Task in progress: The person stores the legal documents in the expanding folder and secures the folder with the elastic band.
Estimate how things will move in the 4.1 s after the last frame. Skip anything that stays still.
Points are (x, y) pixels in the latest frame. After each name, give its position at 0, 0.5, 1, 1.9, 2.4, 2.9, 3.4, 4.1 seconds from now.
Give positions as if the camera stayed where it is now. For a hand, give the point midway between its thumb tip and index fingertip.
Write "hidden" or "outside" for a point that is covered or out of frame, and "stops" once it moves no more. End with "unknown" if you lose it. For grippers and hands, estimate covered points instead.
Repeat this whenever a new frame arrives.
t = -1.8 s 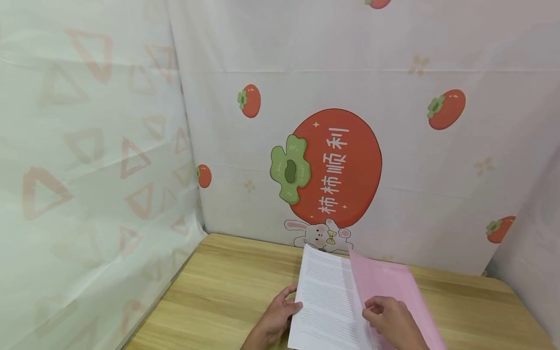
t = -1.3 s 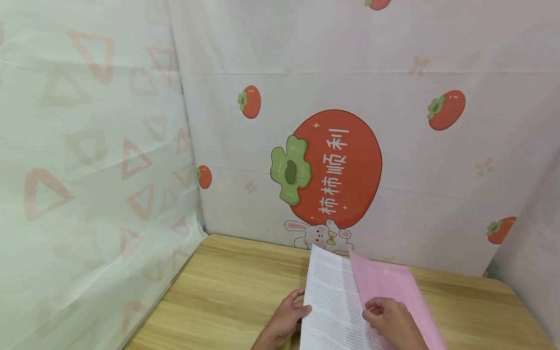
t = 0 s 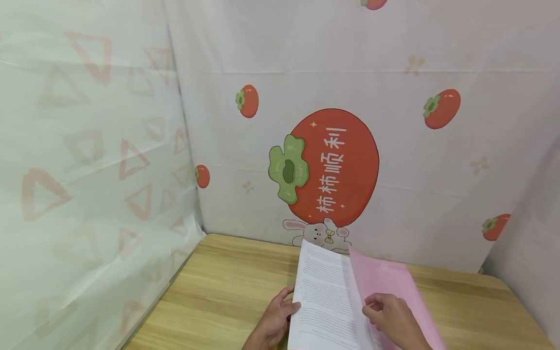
stack of printed white documents: (328, 299) (334, 301) (331, 302) (330, 303) (338, 304) (341, 303) stops
left hand: (302, 298) (307, 304) (306, 302) (306, 301) (320, 306) (328, 307) (327, 306) (339, 310)

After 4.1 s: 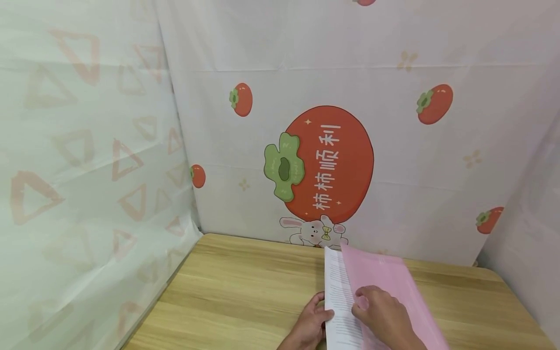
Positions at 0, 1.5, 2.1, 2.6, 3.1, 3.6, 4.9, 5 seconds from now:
thin elastic cord loop: hidden hidden (317, 302) (317, 302) (317, 302) (317, 302) (328, 304) (327, 304)
left hand: (336, 306) (337, 305) (359, 315) (365, 318) (365, 325) (355, 319) (327, 320) (325, 319)
right hand: (358, 305) (358, 307) (359, 308) (357, 309) (357, 307) (360, 306) (383, 317) (383, 318)

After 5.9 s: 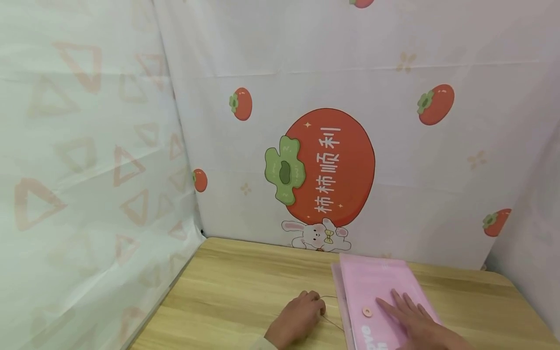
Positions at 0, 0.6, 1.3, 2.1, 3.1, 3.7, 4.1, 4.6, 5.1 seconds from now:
thin elastic cord loop: (326, 309) (326, 308) (327, 319) (327, 314) (327, 316) (323, 315) (327, 310) (332, 307) (344, 304)
left hand: (321, 317) (323, 321) (325, 324) (320, 316) (324, 325) (320, 326) (322, 314) (326, 307) (348, 306)

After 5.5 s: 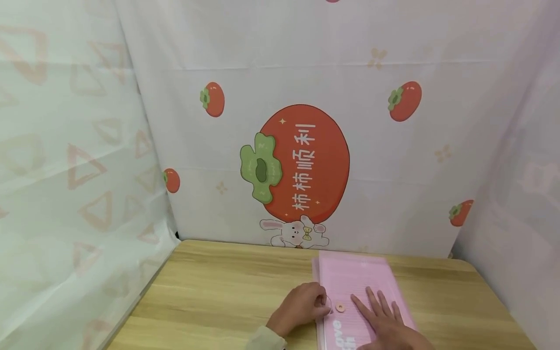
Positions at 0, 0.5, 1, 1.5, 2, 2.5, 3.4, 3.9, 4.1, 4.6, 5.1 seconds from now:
left hand: (327, 309) (331, 310) (332, 310) (337, 310) (341, 310) (341, 312) (344, 315) (345, 315) (346, 314) (347, 313) (340, 310)

